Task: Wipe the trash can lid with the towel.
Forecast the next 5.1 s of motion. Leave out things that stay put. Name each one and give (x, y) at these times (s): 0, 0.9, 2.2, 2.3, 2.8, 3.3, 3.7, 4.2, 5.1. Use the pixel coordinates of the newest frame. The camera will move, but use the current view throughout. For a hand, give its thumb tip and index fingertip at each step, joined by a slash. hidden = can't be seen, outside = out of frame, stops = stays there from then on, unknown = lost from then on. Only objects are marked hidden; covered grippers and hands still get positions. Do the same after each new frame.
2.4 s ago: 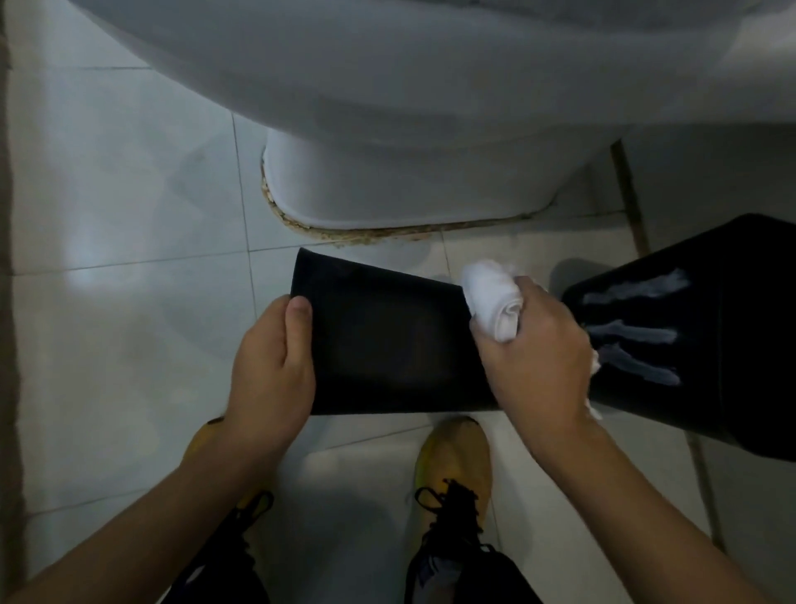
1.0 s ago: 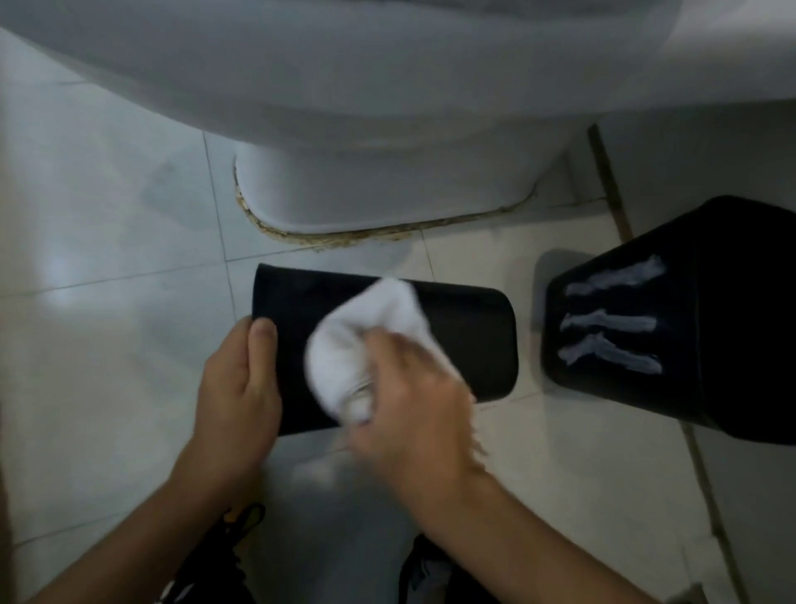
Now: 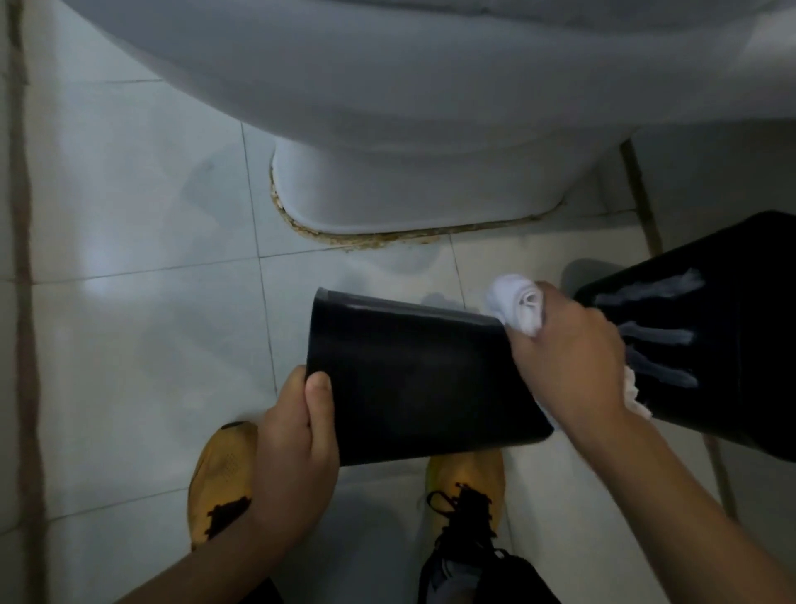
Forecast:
small black trash bin: (420, 380) (428, 405) (415, 342) (416, 337) (414, 333) (407, 338) (408, 339) (407, 333) (416, 332)
white towel: (525, 311) (539, 311) (395, 319) (397, 316) (408, 299) (393, 299) (398, 296) (381, 365) (423, 303)
left hand: (316, 370)/(338, 407) (344, 356)/(378, 355) (315, 352)/(332, 382) (313, 344)/(331, 374) (311, 341)/(331, 369) (299, 347)/(325, 369) (302, 346)/(324, 372) (308, 342)/(341, 354) (319, 320)/(355, 335)
right hand: (521, 314)/(524, 313) (558, 257)/(550, 247) (353, 342)/(368, 293) (350, 335)/(371, 290) (360, 306)/(382, 267) (344, 310)/(356, 268) (343, 286)/(362, 252) (349, 401)/(334, 367) (376, 244)/(399, 241)

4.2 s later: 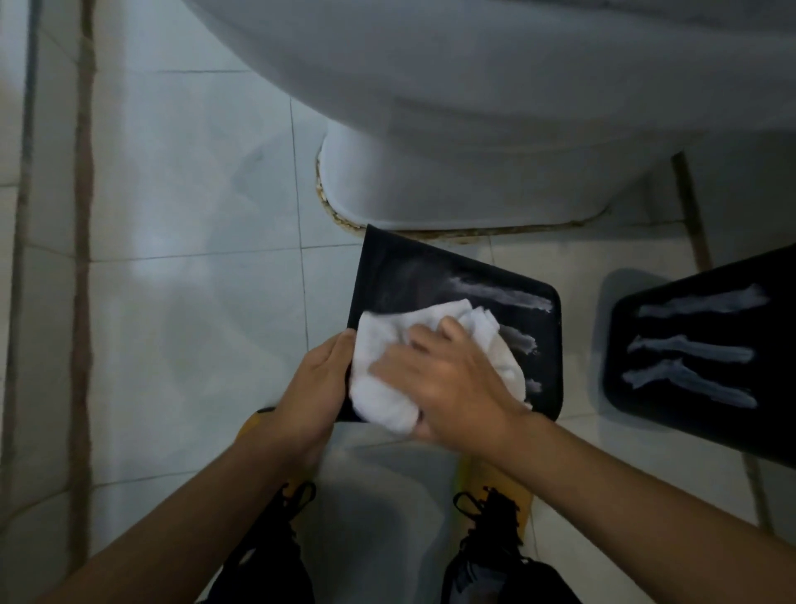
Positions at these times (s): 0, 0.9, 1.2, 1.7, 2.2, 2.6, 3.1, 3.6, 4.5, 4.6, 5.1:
small black trash bin: (450, 331) (462, 331) (459, 338) (452, 336) (453, 336) (453, 352) (444, 351) (439, 348) stops
white towel: (423, 361) (467, 302) (447, 354) (469, 345) (522, 319) (540, 338) (516, 379) (491, 389) (471, 381) (456, 371) (470, 378)
left hand: (353, 334)/(383, 348) (366, 312)/(400, 329) (358, 322)/(375, 363) (347, 316)/(362, 356) (348, 313)/(361, 356) (353, 333)/(358, 384) (343, 339)/(352, 381) (338, 333)/(346, 383) (353, 372)/(371, 364) (345, 356)/(367, 376) (341, 346)/(367, 375)
right hand: (389, 395)/(378, 360) (424, 240)/(447, 239) (400, 387)/(401, 347) (422, 381)/(431, 354) (480, 301)/(499, 289) (514, 321)/(530, 315) (471, 378)/(484, 352) (435, 412)/(450, 391) (553, 368)/(516, 340) (529, 344)/(511, 328) (488, 387)/(548, 319)

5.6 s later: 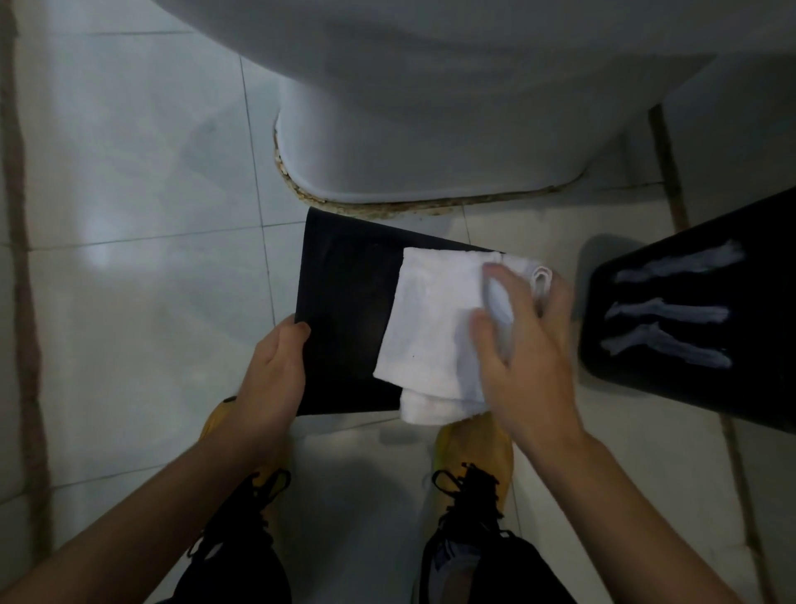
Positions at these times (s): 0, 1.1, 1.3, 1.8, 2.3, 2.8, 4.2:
small black trash bin: (408, 319) (404, 304) (403, 307) (399, 302) (397, 307) (393, 309) (394, 322)
white towel: (454, 334) (374, 278) (345, 322) (385, 331) (470, 287) (493, 266) (399, 281)
left hand: (294, 316)/(323, 314) (291, 289)/(324, 330) (290, 301)/(322, 339) (286, 284)/(313, 337) (284, 287)/(313, 340) (284, 291)/(302, 344) (284, 297)/(293, 354)
right hand: (469, 315)/(487, 264) (348, 271)/(367, 246) (324, 332)/(337, 303) (372, 340)/(385, 311) (454, 277)/(470, 255) (495, 228)/(514, 218) (380, 265)/(397, 246)

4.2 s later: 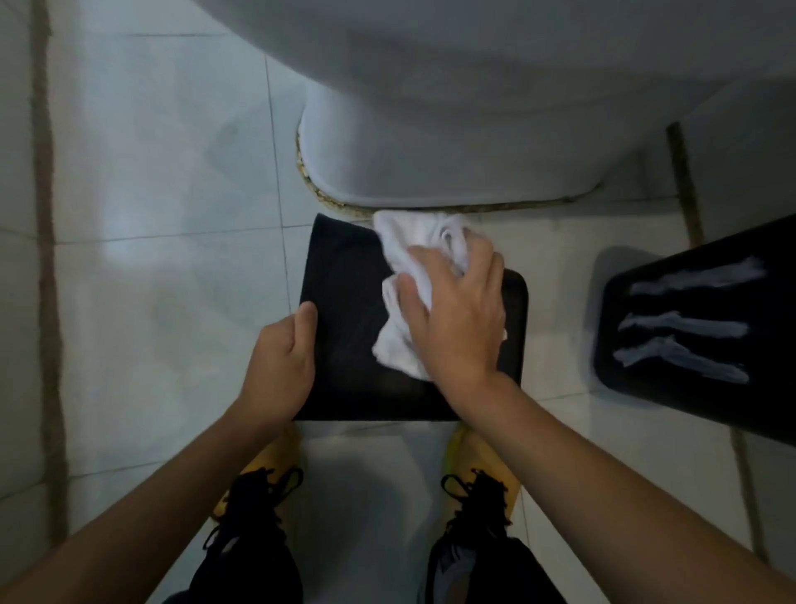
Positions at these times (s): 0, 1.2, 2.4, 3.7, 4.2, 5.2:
white towel: (420, 286) (432, 260) (335, 269) (428, 346) (393, 312) (461, 228)
left hand: (308, 298)/(314, 354) (291, 407)/(308, 387) (290, 411)/(304, 385) (315, 294)/(344, 302) (312, 303)/(332, 334) (308, 305)/(336, 323)
right hand: (402, 271)/(419, 252) (422, 232)/(444, 224) (310, 251)/(331, 238) (424, 430)/(391, 323) (391, 311)/(429, 250) (454, 230)/(477, 203)

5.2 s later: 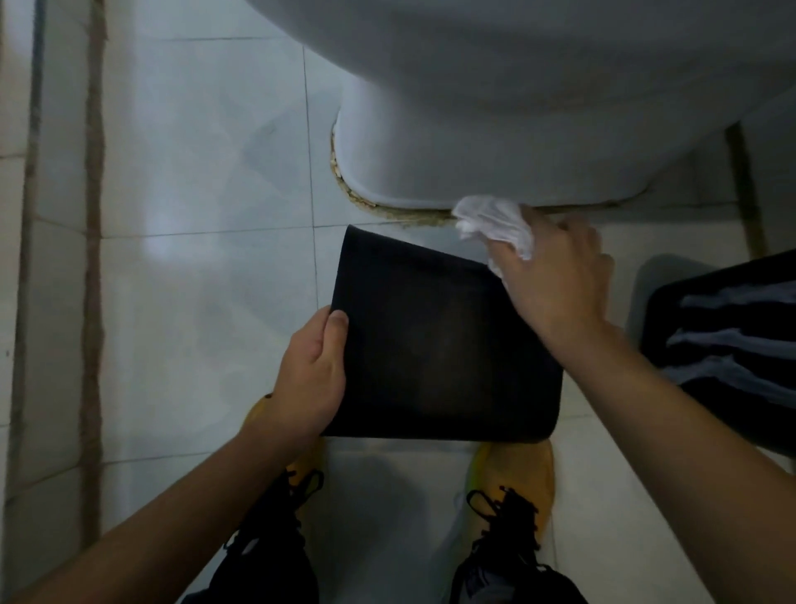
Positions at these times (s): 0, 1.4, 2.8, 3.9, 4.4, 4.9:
small black trash bin: (442, 342) (441, 351) (441, 339) (456, 325) (457, 326) (457, 332)
white towel: (498, 230) (535, 262) (526, 278) (416, 294) (391, 333) (474, 303)
left hand: (337, 306)/(365, 325) (335, 295)/(366, 322) (341, 332)/(372, 352) (337, 319)/(372, 323) (337, 307)/(372, 325) (332, 308)/(382, 316)
right hand: (490, 233)/(516, 204) (521, 246)/(528, 231) (516, 310)/(538, 251) (381, 343)/(400, 286) (367, 377)/(387, 320) (439, 336)/(466, 287)

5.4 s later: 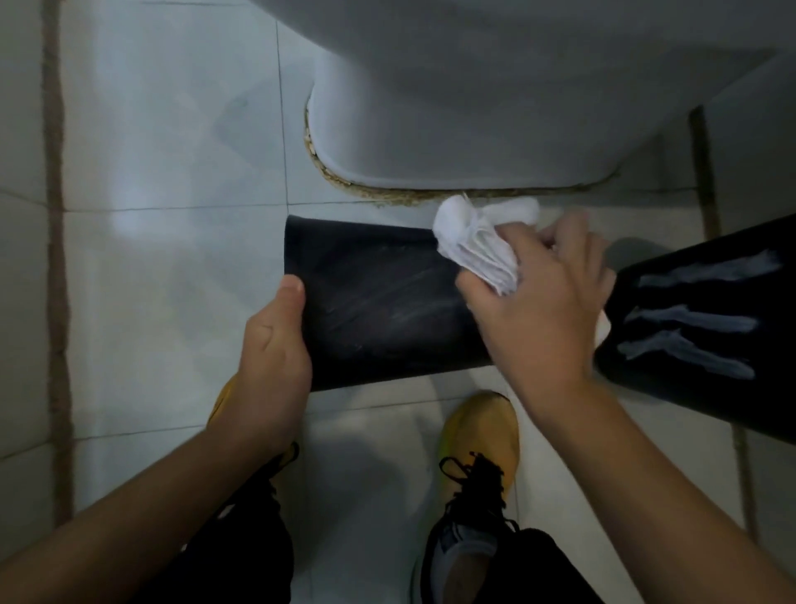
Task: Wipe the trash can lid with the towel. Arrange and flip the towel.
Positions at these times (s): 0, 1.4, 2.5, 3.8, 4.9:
white towel: (491, 249) (344, 321) (339, 308) hidden (647, 344)
left hand: (291, 274)/(342, 290) (309, 325)/(315, 336) (310, 313)/(322, 323) unknown
right hand: (465, 269)/(490, 237) (305, 370)/(325, 315) (293, 351)/(323, 301) unknown

